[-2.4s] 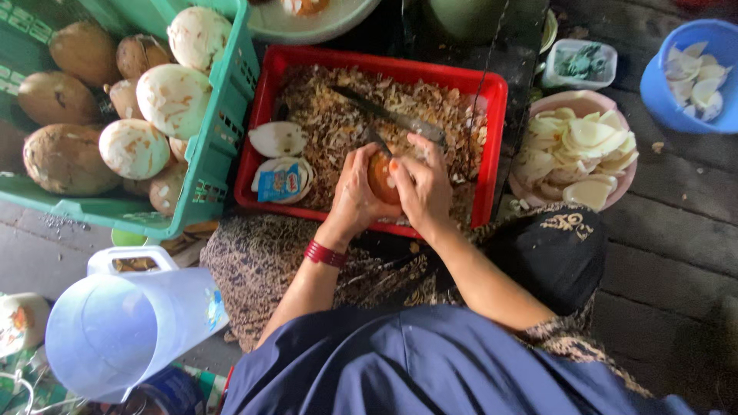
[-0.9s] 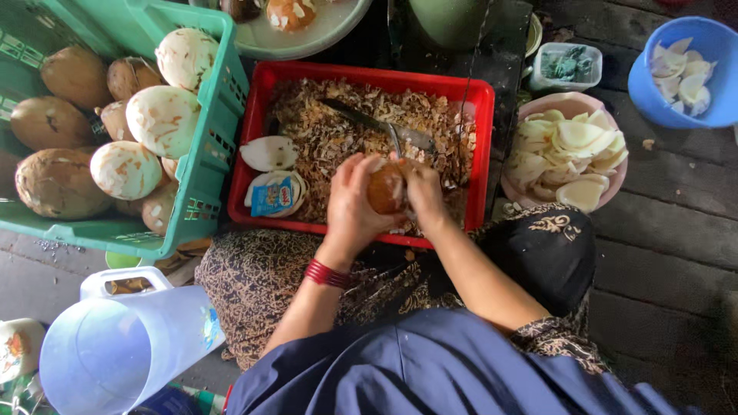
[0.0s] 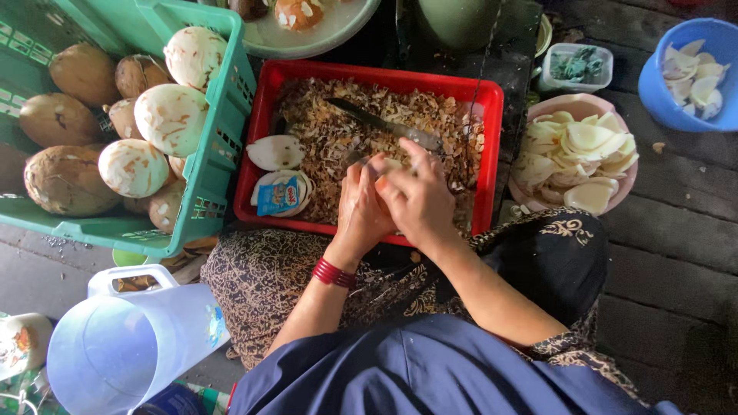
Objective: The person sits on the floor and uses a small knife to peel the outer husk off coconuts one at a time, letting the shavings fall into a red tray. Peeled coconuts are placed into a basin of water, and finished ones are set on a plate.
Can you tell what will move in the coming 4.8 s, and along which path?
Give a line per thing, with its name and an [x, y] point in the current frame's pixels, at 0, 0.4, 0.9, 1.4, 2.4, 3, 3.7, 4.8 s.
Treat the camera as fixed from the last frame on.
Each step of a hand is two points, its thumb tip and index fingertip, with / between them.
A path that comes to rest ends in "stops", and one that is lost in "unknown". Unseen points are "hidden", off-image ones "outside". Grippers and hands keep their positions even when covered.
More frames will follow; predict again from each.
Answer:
small dark-handled knife: [381, 153] [370, 155] [407, 149] [411, 141] [399, 151] [400, 146] [401, 140] hidden
left hand: [405, 211]/[382, 153] [410, 216]/[379, 156] [403, 223]/[360, 158] [402, 216]/[369, 154] [404, 212]/[390, 162] [405, 206]/[387, 162] [406, 209]/[381, 159] [400, 202]/[373, 158]
right hand: [392, 171]/[389, 159] [397, 161]/[395, 152] [413, 162]/[402, 164] [409, 165]/[401, 168] [410, 157]/[401, 156] [395, 168]/[394, 159] [399, 161]/[391, 153] [388, 170]/[387, 165]

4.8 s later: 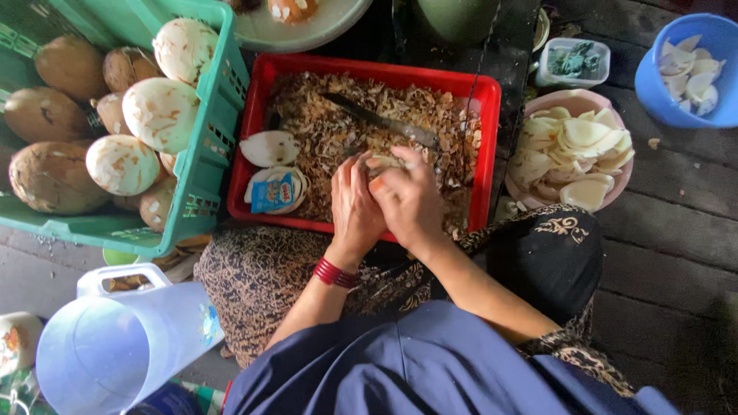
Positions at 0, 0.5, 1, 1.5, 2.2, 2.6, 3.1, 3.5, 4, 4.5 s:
small partly peeled coconut: [383, 179] [375, 185] [382, 182] [383, 187] [376, 186] [374, 193] [375, 187] [376, 187] [378, 184] [373, 188]
small dark-handled knife: hidden [408, 127] [393, 134] [389, 137] [359, 184] [357, 190] [354, 196] [349, 186] [362, 191] hidden
left hand: [396, 198]/[369, 154] [400, 217]/[350, 171] [410, 210]/[355, 157] [394, 219]/[375, 151] [396, 212]/[373, 158] [392, 213]/[373, 155] [400, 214]/[368, 154] [395, 204]/[370, 157] [396, 205]/[365, 152] [396, 204]/[369, 157]
right hand: [384, 166]/[382, 161] [415, 150]/[403, 147] [406, 154]/[397, 152] [401, 158]/[391, 158] [380, 179]/[381, 176] [384, 182]/[381, 169] [378, 187]/[382, 178] [375, 191]/[377, 180] [382, 190]/[382, 180] [380, 171]/[380, 169]

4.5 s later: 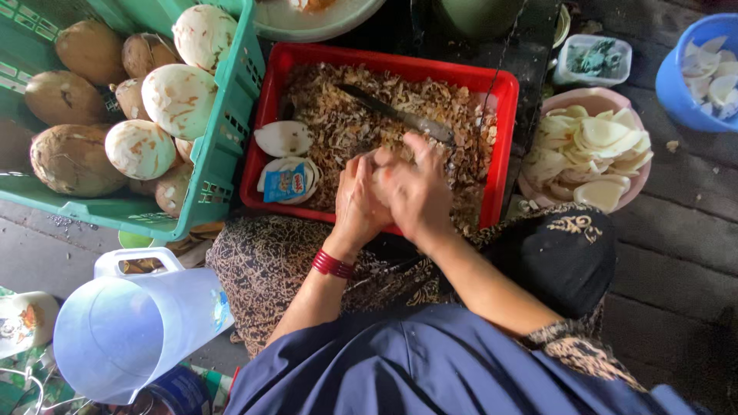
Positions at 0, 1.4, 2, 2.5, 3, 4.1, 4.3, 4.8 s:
right hand: [393, 164]/[393, 162] [409, 149]/[399, 153] [399, 153]/[394, 148] [410, 155]/[403, 156] [395, 164]/[392, 159] [398, 155]/[393, 158] [391, 159]/[389, 155] [407, 149]/[398, 153]

